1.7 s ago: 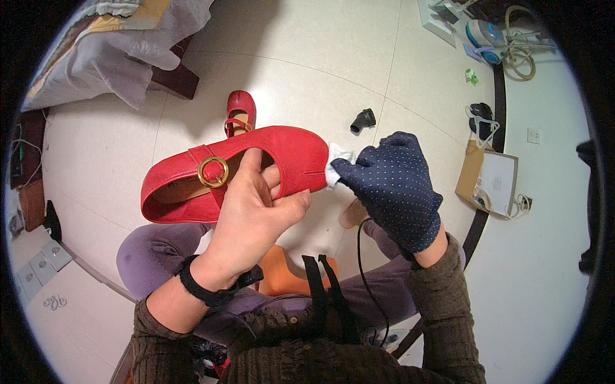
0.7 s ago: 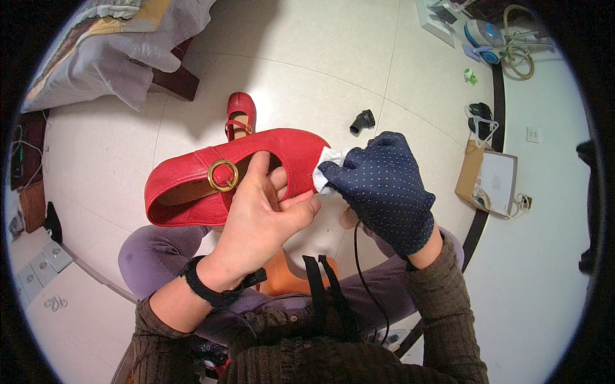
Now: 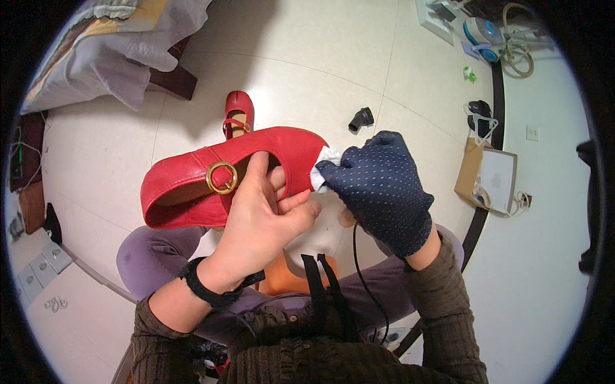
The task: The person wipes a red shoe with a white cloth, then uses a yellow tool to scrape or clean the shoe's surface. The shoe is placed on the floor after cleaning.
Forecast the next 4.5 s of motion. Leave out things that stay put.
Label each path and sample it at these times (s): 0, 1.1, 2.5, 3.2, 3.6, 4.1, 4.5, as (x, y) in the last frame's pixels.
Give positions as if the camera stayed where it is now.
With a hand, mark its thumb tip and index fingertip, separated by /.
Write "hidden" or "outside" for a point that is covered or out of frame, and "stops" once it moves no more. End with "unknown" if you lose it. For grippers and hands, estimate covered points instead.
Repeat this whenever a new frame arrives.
red buckle shoe: (235, 174) (251, 156) (229, 168) (231, 177) (232, 179) (234, 183) (246, 169)
white cloth: (324, 168) (351, 158) (336, 157) (330, 162) (334, 160) (327, 165) (347, 160)
left hand: (316, 204)/(296, 162) (280, 179)/(280, 134) (309, 204)/(285, 149) (324, 220)/(295, 154) (326, 222)/(295, 151) (329, 225)/(298, 149) (309, 209)/(286, 138)
right hand: (338, 205)/(327, 176) (369, 179)/(363, 160) (354, 173)/(340, 164) (348, 180)/(330, 170) (346, 192)/(334, 164) (344, 202)/(334, 169) (353, 168)/(350, 158)

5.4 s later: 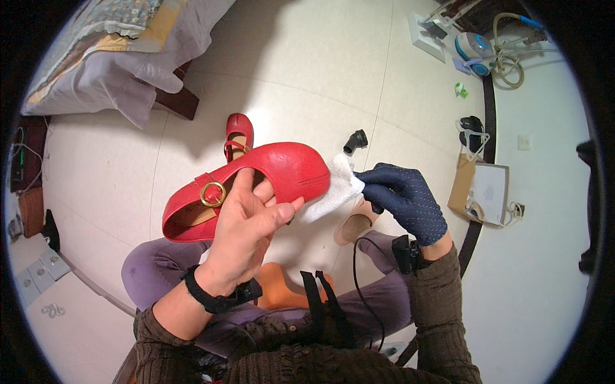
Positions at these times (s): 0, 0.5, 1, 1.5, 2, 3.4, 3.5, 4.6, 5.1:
red buckle shoe: (246, 186) (243, 187) (244, 191) (247, 194) (236, 206) (249, 166) (250, 169) (237, 181) (247, 179)
white cloth: (336, 189) (342, 191) (340, 196) (347, 165) (339, 192) (358, 189) (337, 201) (331, 194) (346, 176)
thin yellow tool: hidden (387, 211) hidden hidden hidden (416, 218) (411, 216) (369, 199) hidden
left hand: (292, 204)/(282, 155) (301, 208)/(284, 154) (305, 213)/(294, 159) (289, 195)/(292, 165) (274, 181)/(303, 175) (313, 176)/(300, 160) (309, 180)/(301, 163) (312, 198)/(290, 177) (286, 190)/(285, 159)
right hand: (363, 190)/(354, 180) (363, 189)/(349, 175) (362, 186)/(346, 170) (363, 191)/(350, 176) (351, 196)/(345, 186) (408, 185)/(401, 189) (420, 192)/(420, 189) (353, 186)/(352, 170) (369, 184)/(354, 165)

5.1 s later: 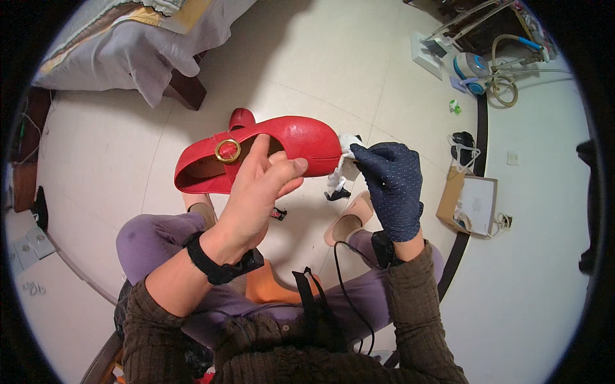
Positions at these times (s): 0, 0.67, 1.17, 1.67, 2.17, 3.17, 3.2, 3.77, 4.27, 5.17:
red buckle shoe: (258, 151) (241, 163) (244, 166) (247, 170) (248, 169) (253, 167) (259, 165) (265, 159) (255, 166) (250, 166)
white cloth: (346, 161) (341, 160) (334, 166) (328, 172) (327, 171) (332, 173) (336, 178) (354, 160) (338, 168) (330, 175)
left hand: (295, 161)/(294, 138) (275, 130)/(300, 136) (276, 136)/(302, 139) (290, 154)/(295, 139) (291, 157)/(290, 136) (274, 164)/(286, 135) (267, 160)/(284, 133) (229, 116)/(299, 131) (259, 145)/(297, 143) (264, 147)/(295, 142)
right hand: (367, 171)/(354, 151) (360, 172)/(344, 153) (349, 171)/(333, 155) (344, 172)/(330, 158) (343, 171)/(331, 156) (351, 172)/(343, 158) (353, 172)/(346, 158) (369, 165)/(365, 148) (347, 178)/(335, 164) (338, 177)/(329, 162)

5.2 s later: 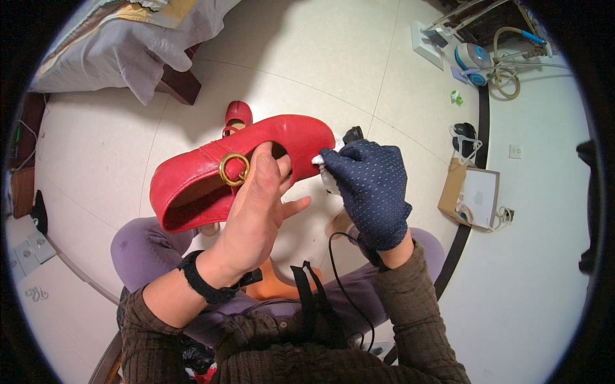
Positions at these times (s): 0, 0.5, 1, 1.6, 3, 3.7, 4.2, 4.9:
red buckle shoe: (241, 167) (238, 177) (244, 176) (273, 148) (220, 188) (215, 197) stops
red buckle shoe: (237, 118) (237, 118) (237, 118) (237, 118) (237, 118) (238, 110) (284, 62) (277, 272)
white cloth: (329, 171) (329, 176) (331, 177) (345, 183) (343, 144) (357, 157) (374, 127) (354, 208)
thin yellow tool: hidden hidden hidden hidden (385, 154) (399, 174) (411, 148) (407, 157)
left hand: (254, 146)/(291, 137) (258, 155)/(289, 135) (248, 150)/(285, 136) (198, 124)/(285, 126) (224, 174)/(227, 187) (225, 116)/(234, 119) (248, 97)/(301, 111) (268, 156)/(328, 183)
right hand: (337, 173)/(328, 157) (336, 172)/(327, 158) (342, 169)/(331, 152) (359, 164)/(353, 151) (377, 162)/(377, 146) (385, 183)/(385, 170) (403, 158)/(405, 140) (369, 200)/(353, 181)

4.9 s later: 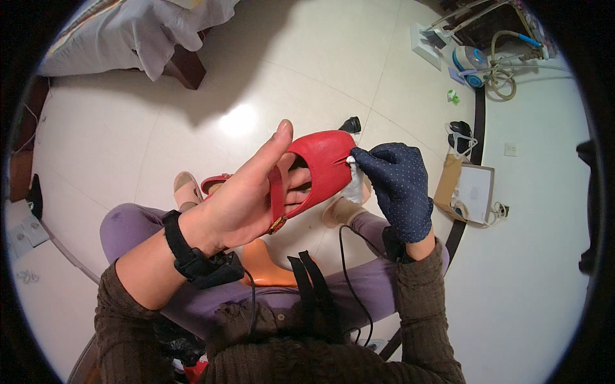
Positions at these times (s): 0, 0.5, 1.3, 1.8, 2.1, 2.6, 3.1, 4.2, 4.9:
red buckle shoe: (293, 184) (304, 149) (285, 157) (305, 164) (301, 155) (316, 120) (299, 147) (316, 171) (256, 109)
white cloth: (355, 180) (369, 145) (368, 163) (379, 159) (368, 169) (391, 163) (364, 173) hidden (320, 168)
thin yellow tool: (405, 133) (403, 138) (386, 171) (386, 170) (386, 170) hidden hidden hidden (349, 197)
left hand: (277, 116)/(330, 153) (264, 109)/(326, 154) (269, 115)/(327, 157) (269, 119)/(323, 157) (270, 118)/(326, 160) (268, 115)/(331, 161) (301, 124)/(333, 162) (311, 142)/(336, 166) (183, 105)/(231, 119)
right hand: (369, 174)/(354, 153) (400, 145)/(392, 124) (386, 173)/(371, 141) (397, 175)/(382, 155) (384, 175)/(372, 154) (406, 173)/(402, 155) (382, 187)/(367, 164) (372, 178)/(364, 164) (338, 166)/(336, 169)

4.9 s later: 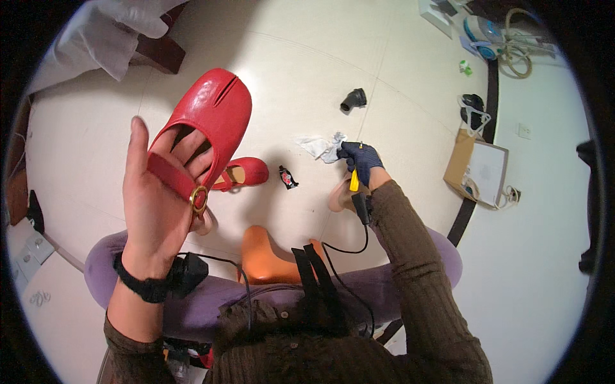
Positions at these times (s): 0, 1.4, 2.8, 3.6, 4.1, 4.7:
red buckle shoe: (195, 149) (204, 219) (140, 164) (240, 219) (233, 213) (233, 192)
white cloth: (322, 147) (267, 217) (252, 137) (259, 68) (287, 162) (303, 165)
thin yellow tool: (355, 179) (354, 269) (288, 149) (307, 78) (330, 231) (391, 155)
left hand: (133, 117)/(202, 117) (197, 193)/(247, 168) (126, 164)/(137, 158) (228, 184)/(265, 186) (256, 180)/(262, 188) (279, 172)/(256, 187)
right hand: (342, 144)/(340, 147) (312, 263)/(301, 251) (272, 154)/(271, 145) (275, 111)/(289, 94) (324, 228)/(310, 221) (353, 159)/(375, 161)

